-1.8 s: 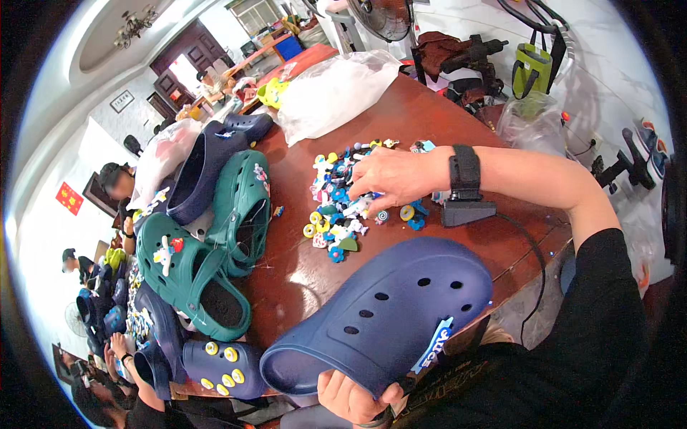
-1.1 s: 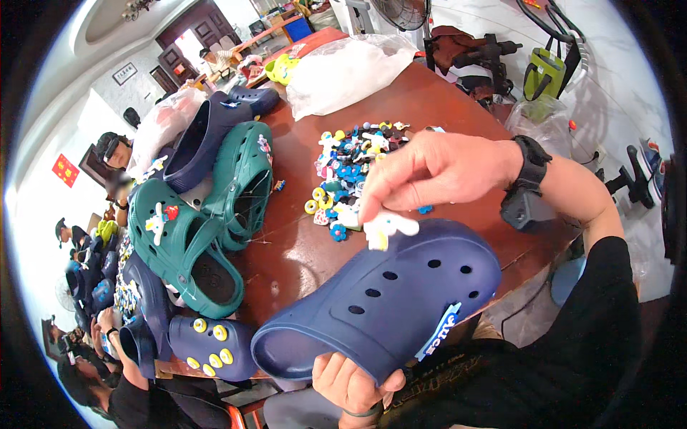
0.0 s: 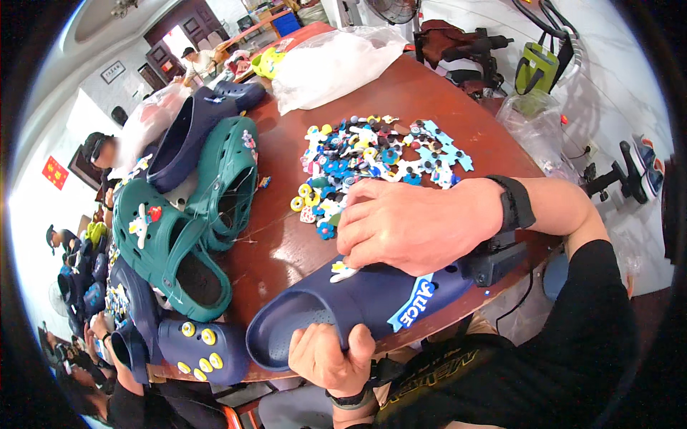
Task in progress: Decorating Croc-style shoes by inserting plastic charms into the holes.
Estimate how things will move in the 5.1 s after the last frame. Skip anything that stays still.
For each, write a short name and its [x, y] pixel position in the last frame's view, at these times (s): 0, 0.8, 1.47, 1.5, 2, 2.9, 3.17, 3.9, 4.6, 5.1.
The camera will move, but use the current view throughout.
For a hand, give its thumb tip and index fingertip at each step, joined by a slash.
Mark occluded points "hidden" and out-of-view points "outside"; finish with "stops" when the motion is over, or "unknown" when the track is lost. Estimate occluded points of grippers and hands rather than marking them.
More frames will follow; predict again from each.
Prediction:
navy clog: [360, 302] [372, 287] stops
blue flower charm: hidden [405, 184] [411, 190] [411, 196] [400, 234] [402, 241] [402, 241] [392, 242] [396, 243] [389, 244]
blue flower charm: hidden hidden hidden hidden hidden [403, 180] [403, 182] [444, 237] [430, 247] [419, 251]
left hand: [367, 320]/[341, 344] [339, 327]/[319, 331] [344, 327]/[312, 324] [344, 328]/[312, 323] [350, 322]/[331, 342] [351, 328]/[332, 342] [346, 328]/[327, 338] [330, 323]/[321, 330] [333, 323]/[317, 331] [324, 325]/[313, 330]
right hand: [380, 263]/[368, 262] [421, 192]/[415, 184] [420, 199]/[415, 191] [421, 202]/[413, 195] [417, 241]/[407, 235] [411, 181]/[404, 177] [407, 190]/[393, 185] [444, 236]/[432, 239] [461, 247]/[443, 247] [447, 160]/[440, 156]

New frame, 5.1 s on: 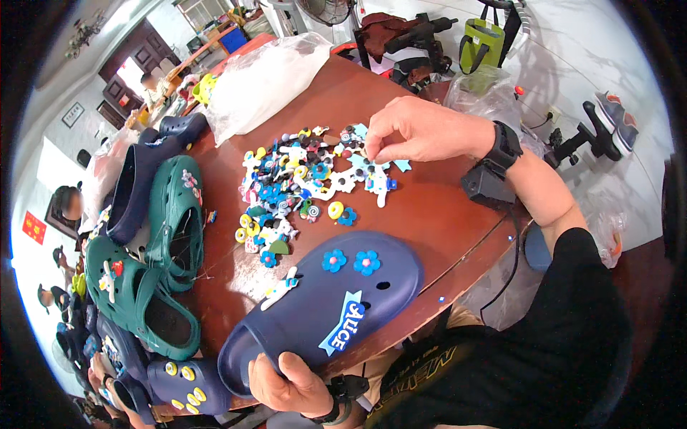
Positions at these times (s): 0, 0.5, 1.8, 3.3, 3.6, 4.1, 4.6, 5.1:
navy clog: [322, 308] [321, 307] [324, 308] [316, 305] [303, 316] [299, 322] [305, 316] [307, 313]
white cartoon dog charm: [280, 289] [279, 288] [283, 298] [281, 284] [295, 278] [286, 285] [292, 272] [295, 280]
blue flower charm: [334, 261] [332, 260] [338, 269] [336, 256] [346, 252] [332, 264] [339, 252] [347, 253]
blue flower charm: [366, 263] [365, 262] [372, 271] [371, 257] [371, 256] [371, 255] [372, 253] [378, 252]
blue flower charm: [347, 217] [347, 217] [347, 218] [376, 283] [378, 282] [382, 281] [385, 280] [395, 280]
white and blue cartoon charm: [380, 186] [370, 183] [402, 214] stops
left hand: [280, 350]/[274, 354] [277, 348]/[279, 355] [274, 370]/[252, 366] [286, 349]/[271, 351] [307, 336]/[301, 352] [318, 320]/[309, 354] [322, 350]/[288, 352] [314, 367]/[291, 367]
right hand: [380, 164]/[373, 161] [380, 189]/[378, 183] [349, 220]/[343, 210] [429, 299]/[406, 281] [398, 315]/[369, 297] [381, 315]/[361, 311] [362, 215]/[355, 211] [352, 227]/[346, 229]

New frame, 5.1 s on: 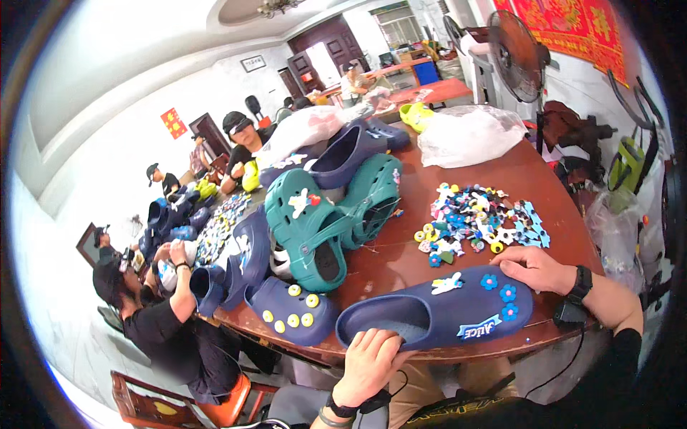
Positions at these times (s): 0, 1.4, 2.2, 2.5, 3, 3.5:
navy clog: [438, 311] [234, 175] [252, 205] stops
navy clog with size sticker: [346, 153] [346, 153] [346, 153] [357, 151] [352, 143] [483, 241]
blue flower charm: [489, 282] [240, 139] hidden hidden hidden hidden
blue flower charm: [508, 292] [254, 136] hidden hidden hidden hidden
blue flower charm: [510, 312] [259, 143] hidden hidden hidden hidden
left hand: [410, 354]/[400, 342] [221, 213]/[208, 208] [311, 177]/[303, 165] [330, 194]/[325, 180] [321, 173]/[319, 163] [369, 333]/[359, 322]
right hand: [502, 266]/[493, 269] [528, 206]/[518, 223] [509, 232]/[502, 243] [507, 237]/[502, 248] [499, 249]/[497, 254] [565, 194]/[518, 183]

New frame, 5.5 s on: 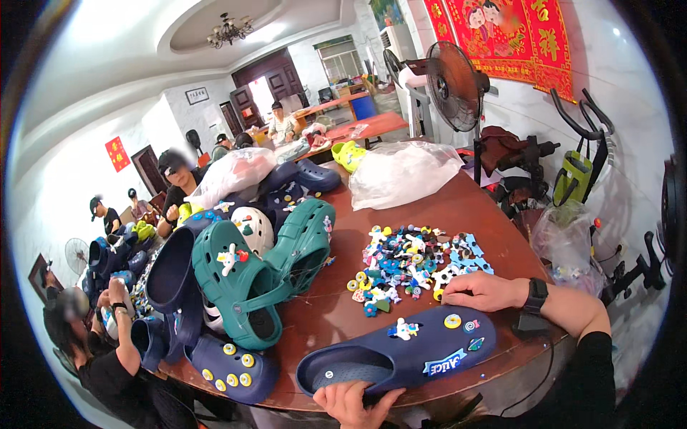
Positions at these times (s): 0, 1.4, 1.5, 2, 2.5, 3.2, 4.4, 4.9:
navy clog with size sticker: [397, 354] [411, 361] [409, 365] [410, 360] [416, 357] [417, 358] [384, 353] [385, 352]
white dog charm with blue hat: [404, 329] [418, 331] [417, 334] [423, 330] [429, 286] [435, 301] hidden hidden
yellow ring charm: [452, 321] [468, 324] [468, 324] [470, 324] [466, 325] [463, 320] [469, 301] hidden
pink lollipop charm: [471, 325] [487, 327] [487, 327] [489, 326] [486, 329] [481, 332] hidden hidden
green planet charm: [476, 344] [492, 345] [493, 346] [494, 345] [490, 349] [485, 350] [466, 332] [465, 330]
blue Alice banner charm: [444, 364] [460, 368] [461, 369] [465, 367] [456, 372] [450, 373] [447, 347] [447, 344]
left hand: [398, 387]/[367, 383] [414, 393]/[381, 393] [416, 396]/[381, 394] [417, 394]/[384, 392] [414, 396]/[378, 394] [413, 398]/[369, 395] [404, 382]/[372, 381] [405, 379]/[374, 378]
right hand: [448, 302]/[445, 302] [441, 319]/[422, 304] [429, 336]/[400, 314] [431, 343]/[408, 331] [427, 302]/[420, 298] [453, 333]/[456, 315] [454, 317]/[466, 308] [454, 313]/[474, 303]

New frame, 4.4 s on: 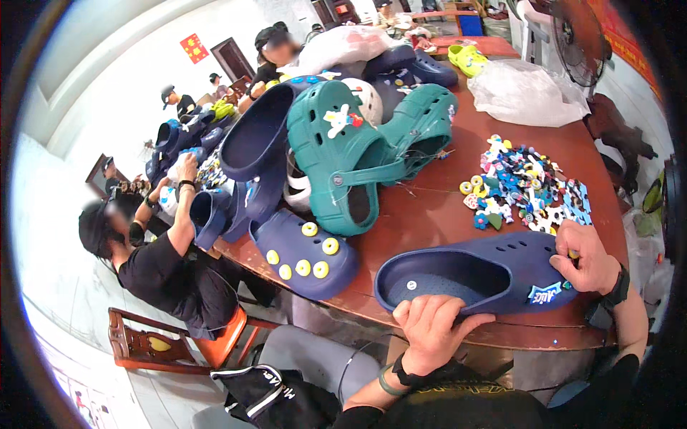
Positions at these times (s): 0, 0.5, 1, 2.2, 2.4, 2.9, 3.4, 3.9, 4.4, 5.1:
navy clog with size sticker: [483, 276] [483, 275] [481, 279] [486, 273] [485, 275] [480, 269] [491, 272] [491, 281] [491, 285] [493, 306]
yellow ring charm: [573, 254] hidden hidden [573, 228] [573, 228] [573, 228] [573, 228] hidden hidden hidden
blue Alice banner charm: [544, 294] [547, 291] [547, 293] [503, 291] [501, 294] [521, 291] [521, 330] [555, 266] [555, 256] [534, 259]
left hand: [485, 318]/[462, 306] [489, 314]/[465, 303] [488, 317]/[465, 306] [463, 311]/[428, 301] [462, 312]/[428, 301] [459, 311]/[431, 294] [475, 316]/[443, 295] [481, 329]/[445, 311] [480, 341]/[445, 328] [475, 353]/[444, 324]
right hand: [554, 264]/[568, 260] [553, 260]/[575, 259] [561, 214]/[569, 224] [545, 281]/[534, 257] [557, 245]/[540, 241] [522, 312]/[528, 274] [526, 339]/[530, 329] [558, 282]/[555, 269] [565, 269]/[562, 254] [544, 273]/[538, 263]

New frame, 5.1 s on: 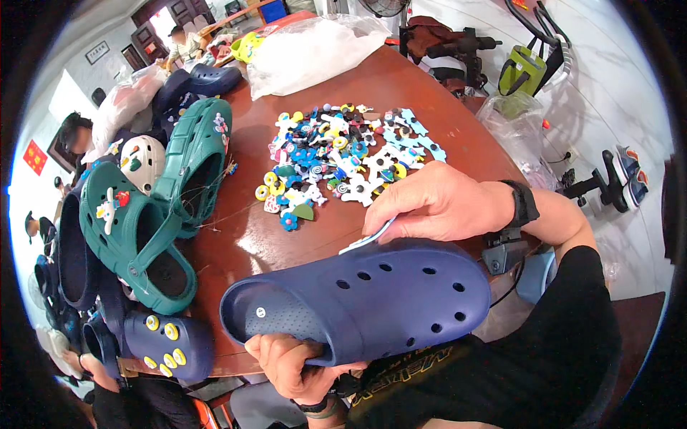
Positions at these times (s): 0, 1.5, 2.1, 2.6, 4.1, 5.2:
navy clog with size sticker: [356, 302] [356, 282] [330, 265] [327, 268] [330, 259] [311, 278]
white dog charm with blue hat: hidden [359, 198] [397, 260] [390, 289] [360, 275] [359, 271]
blue Alice banner charm: [367, 237] [336, 261] [315, 234] [321, 232] [318, 219] [310, 227]
left hand: [370, 357]/[313, 351] [363, 346]/[301, 341] [329, 320]/[287, 317] [350, 313]/[301, 320] [359, 294]/[328, 312] [358, 285]/[334, 284]
right hand: [388, 245]/[375, 238] [369, 207]/[357, 191] [410, 244]/[396, 243] [402, 287]/[392, 283] [419, 294]/[382, 276] [365, 281]/[335, 229]

